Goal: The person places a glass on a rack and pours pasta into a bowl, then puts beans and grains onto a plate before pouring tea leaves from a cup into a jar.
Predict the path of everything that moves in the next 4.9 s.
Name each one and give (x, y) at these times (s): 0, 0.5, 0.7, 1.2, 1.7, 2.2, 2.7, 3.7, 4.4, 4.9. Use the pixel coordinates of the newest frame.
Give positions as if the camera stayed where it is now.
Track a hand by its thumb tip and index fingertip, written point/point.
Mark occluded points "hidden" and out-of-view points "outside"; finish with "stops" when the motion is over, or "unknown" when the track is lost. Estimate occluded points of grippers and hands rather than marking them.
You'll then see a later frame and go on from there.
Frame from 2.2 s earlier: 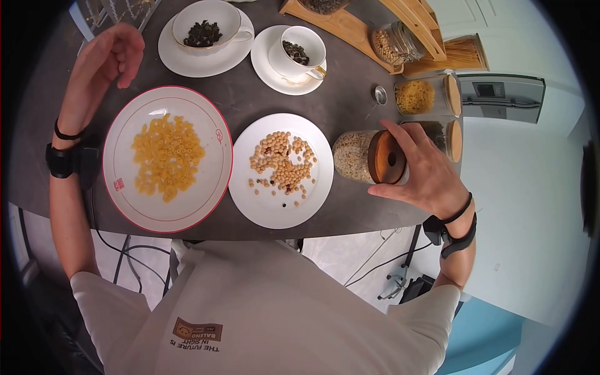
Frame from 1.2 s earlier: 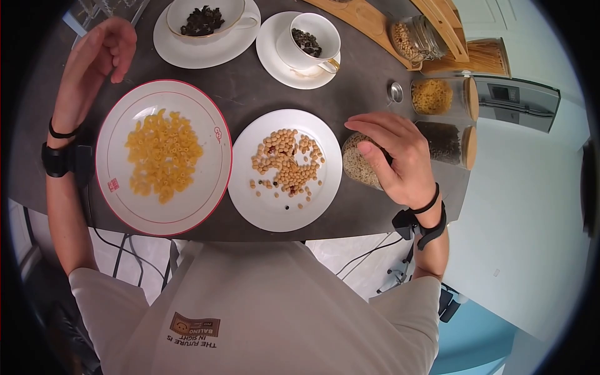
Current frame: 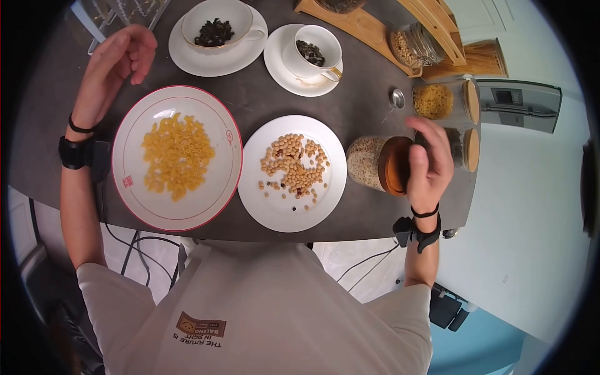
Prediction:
glass grain jar with dark wooden lid: (381, 164) (382, 163) (382, 162) (404, 95) (386, 31) (382, 22) (382, 21) (385, 22) stops
left hand: (123, 33)/(152, 46) (125, 34)/(153, 47) (125, 32)/(154, 48) (126, 33)/(153, 49) (127, 33)/(152, 51) (128, 31)/(154, 49) (131, 31)/(156, 49) (129, 32)/(155, 49) (138, 34)/(160, 49) (138, 36)/(159, 50)
right hand: (409, 145)/(413, 122) (363, 193)/(387, 161) (362, 188)/(385, 158) (393, 111)/(410, 90) (374, 38)/(393, 33) (375, 26)/(395, 22) (399, 29)/(411, 17) (405, 30)/(412, 20) (412, 118)/(399, 129) (404, 118)/(417, 105)

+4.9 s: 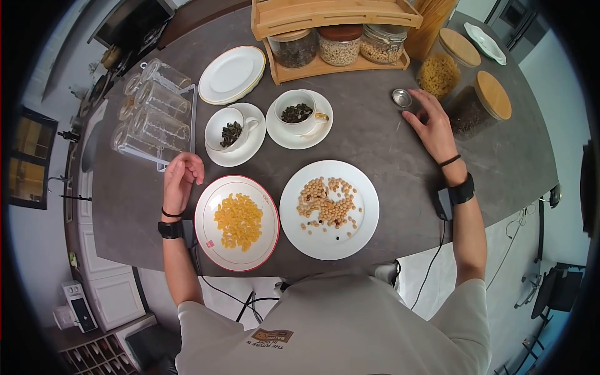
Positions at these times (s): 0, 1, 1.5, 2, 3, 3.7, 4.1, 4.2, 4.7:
small round metal dish: (401, 97) (395, 99) (395, 100) (394, 100) outside (376, 5) stops
right hand: (407, 112)/(411, 93) (401, 114)/(407, 97) (395, 116)/(406, 96) (390, 111)/(400, 95) (371, 3)/outside (391, 74)/(392, 84) (390, 120)/(393, 131) (386, 126)/(390, 134) (365, 150)/(371, 153)

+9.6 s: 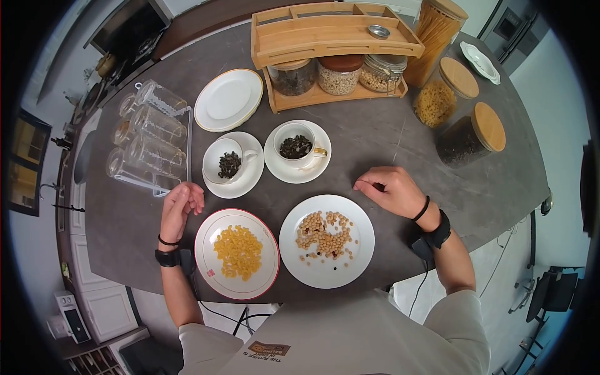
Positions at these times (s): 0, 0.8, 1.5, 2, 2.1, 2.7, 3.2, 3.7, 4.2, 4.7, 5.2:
glass clasp-lid jar of soybeans: (382, 74) (382, 74) (382, 74) (382, 74) (382, 74) (377, 72) (386, 86) (407, 179) (409, 203) (424, 212) (421, 210)
right hand: (363, 186)/(361, 186) (362, 186)/(361, 187) (362, 186)/(361, 186) (402, 116)/(392, 110) (412, 93)/(395, 100) (390, 65)/(386, 89) (411, 88)/(400, 104) (441, 182)/(434, 195) (442, 206)/(432, 219) (432, 236)/(434, 221) (427, 232)/(438, 224)

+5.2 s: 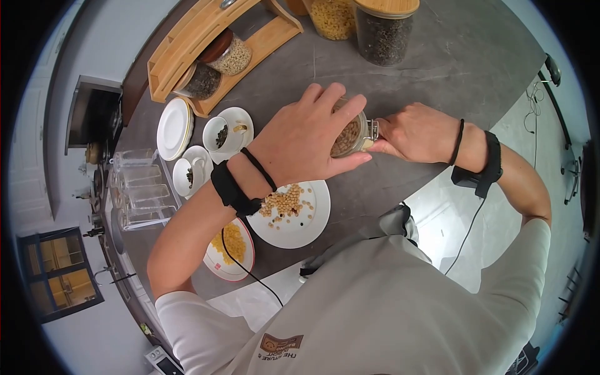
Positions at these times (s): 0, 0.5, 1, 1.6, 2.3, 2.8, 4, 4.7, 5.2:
glass clasp-lid jar of soybeans: (348, 130) (352, 130) (349, 130) (346, 133) (328, 131) (336, 125) (355, 123) stops
plain white plate: (288, 207) (288, 207) (288, 207) (288, 207) (288, 207) (288, 207) (286, 201) (286, 198) (266, 197)
pile of loose soybeans: (283, 202) (283, 202) (283, 202) (283, 202) (283, 202) (283, 202) (283, 202) (279, 193) (257, 192)
left hand: (358, 156)/(359, 103) (356, 156)/(357, 105) (355, 156)/(356, 106) (351, 164)/(358, 102) (270, 86)/(277, 48) (279, 73)/(284, 87) (245, 190)/(240, 188) (249, 190)/(245, 187) (212, 183)/(224, 171)
right hand: (373, 150)/(395, 134) (377, 150)/(402, 138) (392, 151)/(417, 139) (382, 147)/(382, 117) (389, 175)/(401, 163) (375, 193)/(386, 182) (332, 216)/(336, 219) (320, 208)/(329, 221) (309, 207)/(320, 226)

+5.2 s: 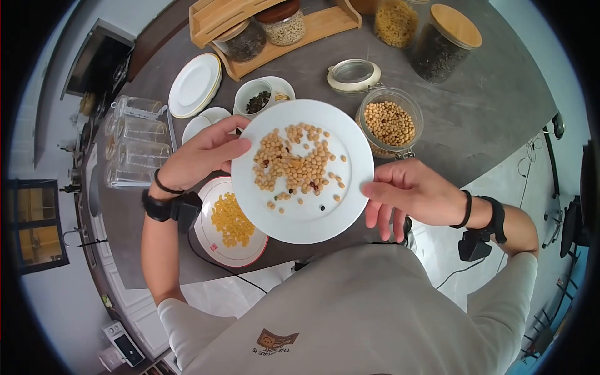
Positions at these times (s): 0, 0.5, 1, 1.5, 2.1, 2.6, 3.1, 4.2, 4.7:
plain white plate: (303, 172) (322, 140) (335, 134) (331, 125) (329, 122) (329, 123) (328, 121) stops
pile of loose soybeans: (295, 163) (317, 130) (323, 126) (325, 120) (324, 116) (315, 123) (323, 116) (334, 118) (326, 117)
left hand: (247, 141)/(259, 133) (262, 129)/(274, 102) (280, 118)/(288, 94) (275, 111)/(284, 94) (274, 108)/(283, 91) (276, 107)/(285, 88) (273, 107)/(283, 89) stops
right hand: (367, 186)/(367, 209) (401, 126)/(415, 147) (315, 104)/(305, 97) (362, 99)/(359, 95) (391, 128)/(381, 101) (325, 142)/(303, 96) (348, 118)/(350, 99) (407, 114)/(408, 107) (381, 139)/(370, 81)

